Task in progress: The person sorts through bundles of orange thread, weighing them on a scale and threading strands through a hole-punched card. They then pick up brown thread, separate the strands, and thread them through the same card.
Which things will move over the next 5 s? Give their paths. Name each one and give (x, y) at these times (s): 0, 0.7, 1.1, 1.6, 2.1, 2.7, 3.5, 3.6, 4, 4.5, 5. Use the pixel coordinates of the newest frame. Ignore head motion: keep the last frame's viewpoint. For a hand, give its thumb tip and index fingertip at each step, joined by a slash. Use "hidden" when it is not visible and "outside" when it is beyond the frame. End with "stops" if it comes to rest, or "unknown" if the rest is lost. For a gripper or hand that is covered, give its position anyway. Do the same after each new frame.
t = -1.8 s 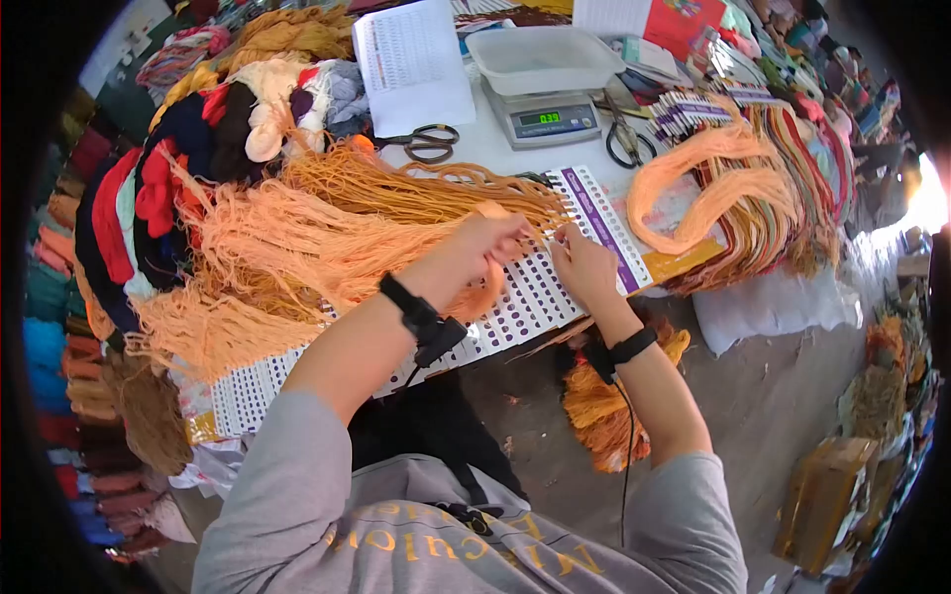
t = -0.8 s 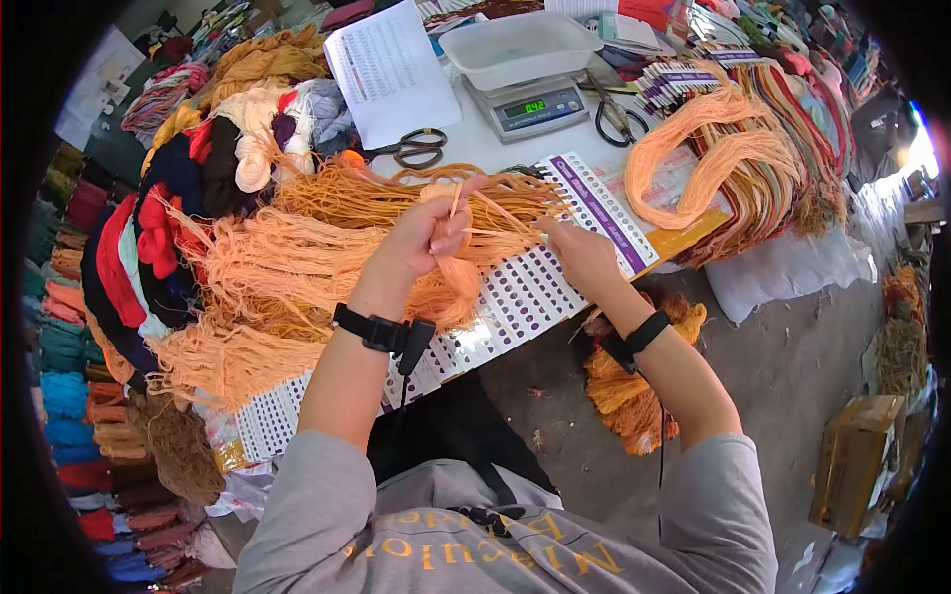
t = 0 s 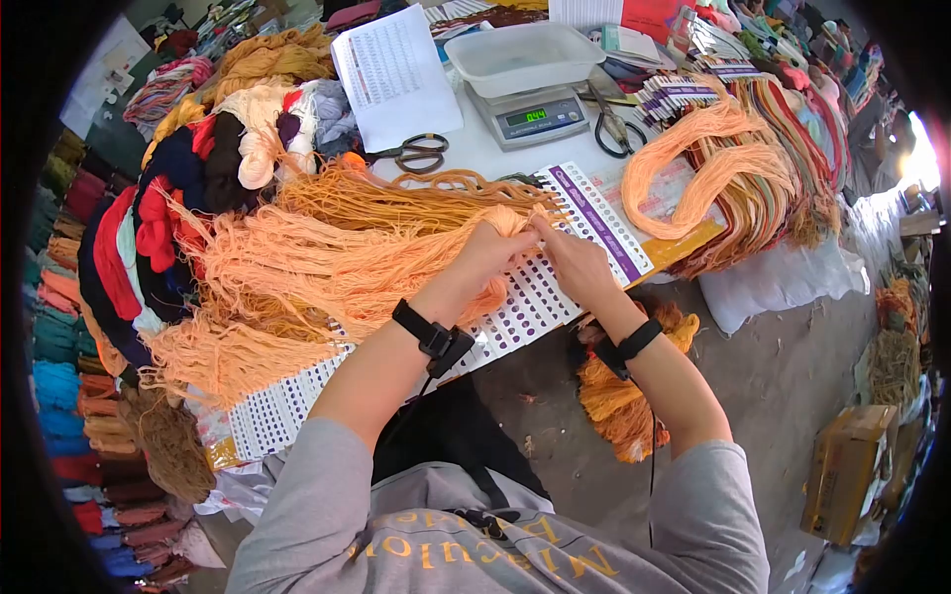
peach thread bundle: (468, 290) (464, 248) (395, 278) (309, 275) (435, 293) (419, 297) (419, 305) (425, 314) (434, 306) (389, 305) (315, 315)
thin peach thread strand: (532, 223) (549, 236) (448, 214) (397, 235) hidden hidden hidden hidden hidden hidden hidden
thin peach thread strand: hidden hidden hidden hidden hidden (466, 313) (464, 280) (473, 270) (463, 259) (542, 262) (715, 337)
left hand: (533, 231)/(531, 229) (545, 242)/(545, 246) (343, 199)/(354, 198) (246, 199)/(251, 203) (447, 238)/(491, 243) (402, 225)/(450, 219) (401, 224)/(476, 225) (433, 244)/(495, 244) (423, 229)/(476, 228) (327, 224)/(335, 262) (159, 266)/(163, 255)
right hand: (556, 251)/(540, 221) (556, 246)/(561, 230) (553, 257)/(556, 236) (550, 258)/(553, 240) (474, 271)/(470, 273) (499, 270)/(492, 288) (494, 266)/(483, 268) (474, 272)/(470, 279) (486, 267)/(480, 274) (651, 235)/(638, 232) (862, 327)/(858, 327)

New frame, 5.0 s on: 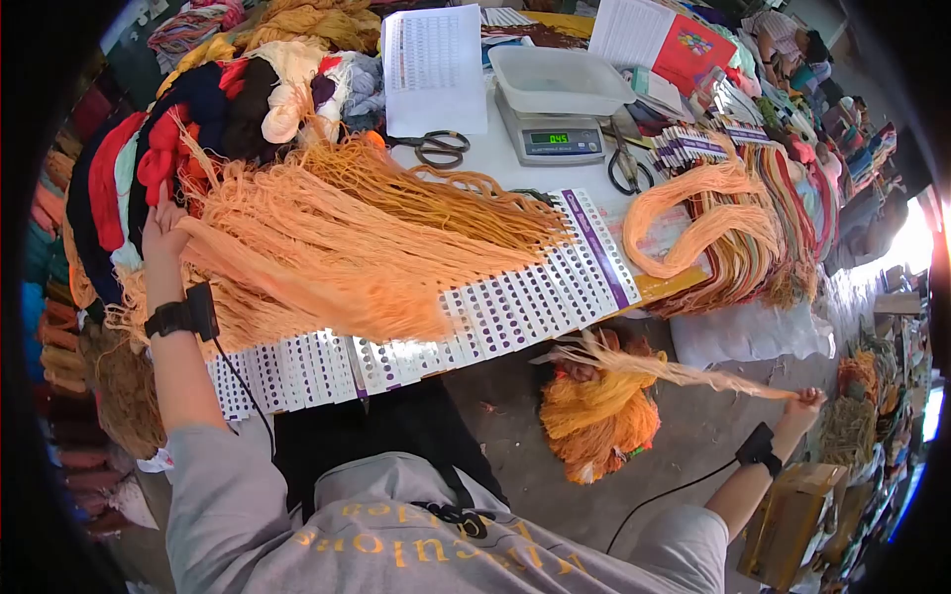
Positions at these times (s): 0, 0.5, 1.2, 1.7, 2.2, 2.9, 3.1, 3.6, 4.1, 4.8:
peach thread bundle: (305, 285) (429, 252) (445, 257) (450, 249) (468, 263) (461, 275) (391, 267) (349, 277) (460, 294) (447, 300)
thin peach thread strand: (684, 374) (571, 248) (566, 254) (560, 250) (558, 252) (554, 251) (458, 214) hidden hidden hidden
thin peach thread strand: hidden hidden hidden hidden hidden hidden hidden hidden (501, 287) (497, 326)
left hand: (157, 199)/(164, 188) (534, 234)/(551, 251) (560, 252)/(563, 260) (552, 257)/(551, 260) (545, 235)/(545, 246) (487, 202)/(495, 210) (325, 163)/(338, 161) (405, 221)/(431, 224) (465, 224)/(517, 236) (453, 220)/(502, 223)
right hand: (823, 384)/(819, 383) (577, 255)/(578, 257) (573, 253)/(572, 255) (570, 257)/(574, 250) (569, 257)/(574, 251) (572, 256)/(572, 253) (573, 256)/(573, 254) (532, 267)/(530, 260) (519, 276)/(510, 288) (542, 285)/(531, 303)

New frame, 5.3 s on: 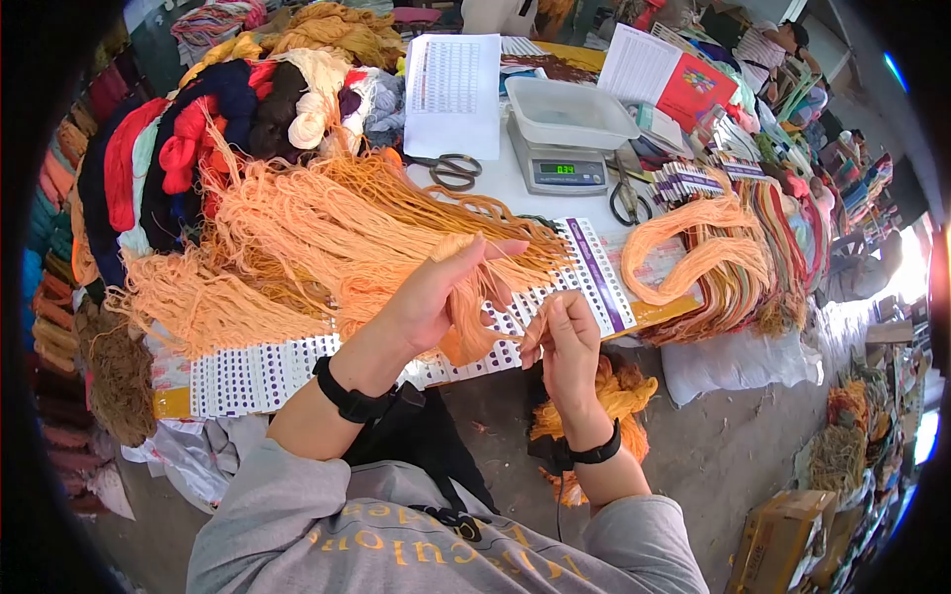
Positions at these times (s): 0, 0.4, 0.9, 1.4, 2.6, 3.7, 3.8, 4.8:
peach thread bundle: (465, 309) (464, 308) (452, 325) (475, 315) (457, 270) (466, 260) (463, 261) (498, 298)
thin peach thread strand: (510, 337) (512, 337) (504, 351) (516, 298) (669, 327) (573, 269) (571, 271) (570, 284)
left hand: (476, 238)/(519, 246) (480, 232)/(523, 244) (488, 246)/(523, 276) (510, 259)/(554, 284) (532, 234)/(553, 253) (558, 270)/(555, 275) (554, 267)/(553, 272) (542, 244)/(543, 250)
right hand: (561, 299)/(544, 313) (566, 299)/(548, 314) (548, 319)/(536, 341) (525, 300)/(520, 303) (622, 279)/(626, 272) (581, 277)/(583, 274) (579, 278)/(581, 276) (585, 274)/(583, 274)

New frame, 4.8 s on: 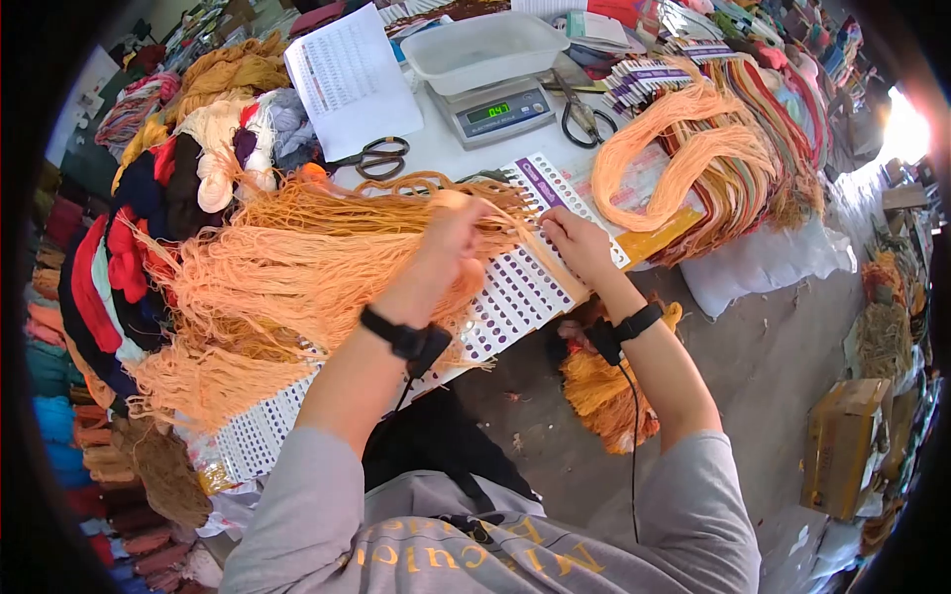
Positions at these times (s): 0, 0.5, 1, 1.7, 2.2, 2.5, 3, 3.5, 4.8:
peach thread bundle: (453, 285) (364, 291) (320, 316) (366, 327) (365, 336) (360, 343) (368, 352) (390, 344) (351, 330)
thin peach thread strand: (532, 242) (411, 224) hidden hidden hidden hidden hidden hidden hidden
thin peach thread strand: hidden hidden hidden (425, 346) (430, 358) (430, 367) (468, 320) (423, 300) (571, 279)
left hand: (483, 208)/(487, 214) (285, 211)/(302, 208) (365, 262)/(404, 257) (330, 250)/(396, 242) (327, 250)/(397, 249) (325, 249)/(398, 251) (334, 256)/(423, 280) (385, 270)/(460, 269) (272, 240)/(287, 257)
right hand: (548, 224)/(547, 223) (547, 226)/(547, 222) (452, 283)/(446, 274) (465, 301)/(461, 309) (471, 309)/(465, 325) (463, 327)/(454, 338) (551, 256)/(528, 274) (445, 312)/(437, 311) (721, 242)/(705, 228)

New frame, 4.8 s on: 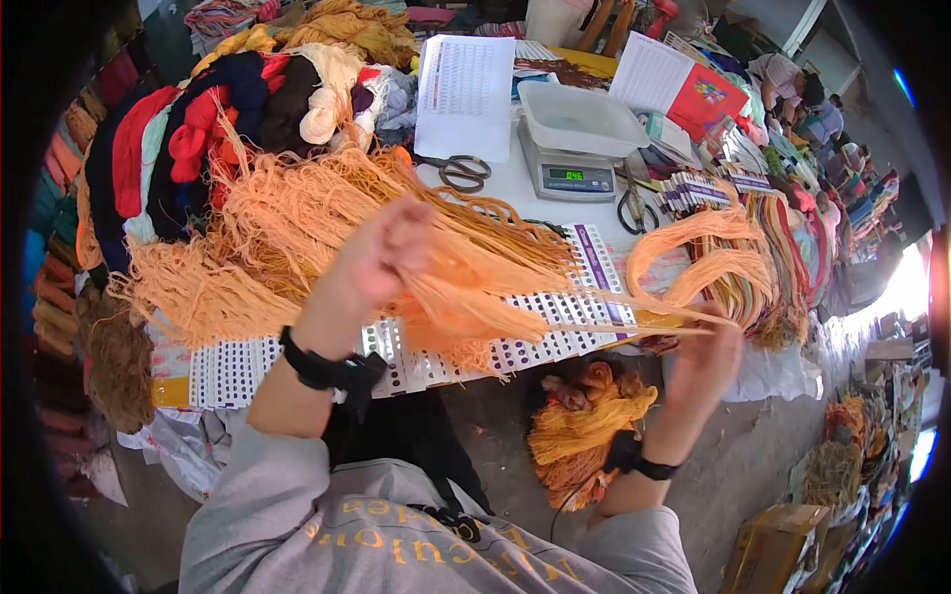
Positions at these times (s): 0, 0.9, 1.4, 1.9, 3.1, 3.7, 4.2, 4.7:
peach thread bundle: (446, 297) (467, 273) (492, 281) (486, 268) (501, 275) (478, 283) (313, 228) (62, 398)
thin peach thread strand: (639, 312) (618, 371) (593, 287) (595, 281) (599, 302) (546, 248) hidden hidden
left hand: (407, 194)/(422, 214) (493, 178)/(512, 186) (581, 268)/(582, 283) (590, 283)/(593, 282) (588, 271)/(589, 272) (476, 192)/(491, 190) (185, 77)/(208, 70) unknown
right hand: (727, 321)/(719, 310) (688, 307)/(688, 299) (598, 285)/(597, 286) (598, 283)/(597, 284) (604, 283)/(604, 280) (601, 284)/(601, 282) (633, 282)/(636, 270) (680, 312)/(680, 325)

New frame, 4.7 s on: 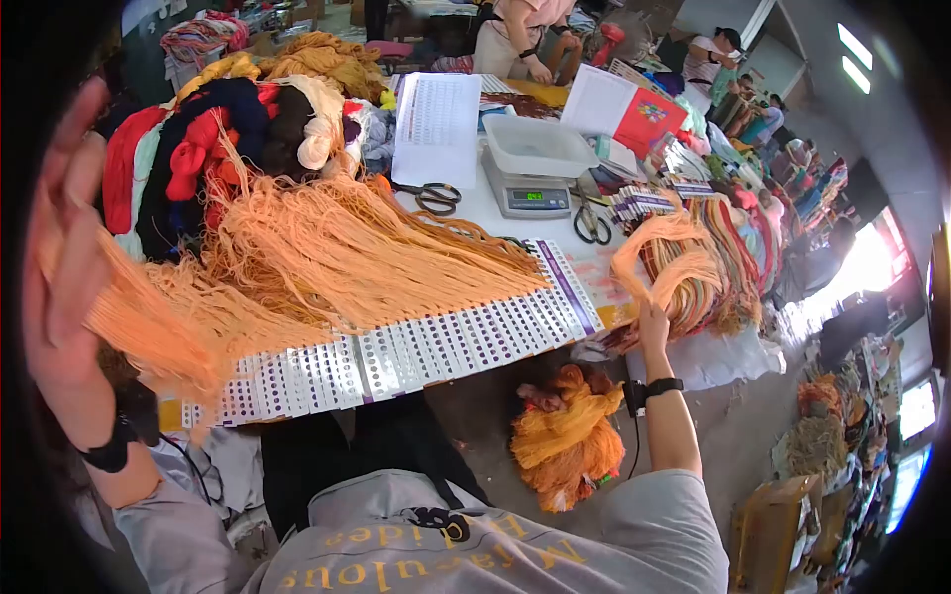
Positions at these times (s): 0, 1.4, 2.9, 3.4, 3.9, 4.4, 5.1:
peach thread bundle: (134, 319) (593, 418) (510, 535) (405, 473) (456, 549) (553, 521) (582, 390)
thick peach thread skein: (661, 260) (705, 418) (521, 552) (414, 487) (459, 557) (555, 524) (583, 390)
right hand: (638, 303)/(640, 316) (903, 392)/(893, 385) (509, 556)/(519, 544) (481, 516)/(485, 501) (483, 508)/(490, 499) (546, 526)/(559, 480) (576, 399)/(579, 384)

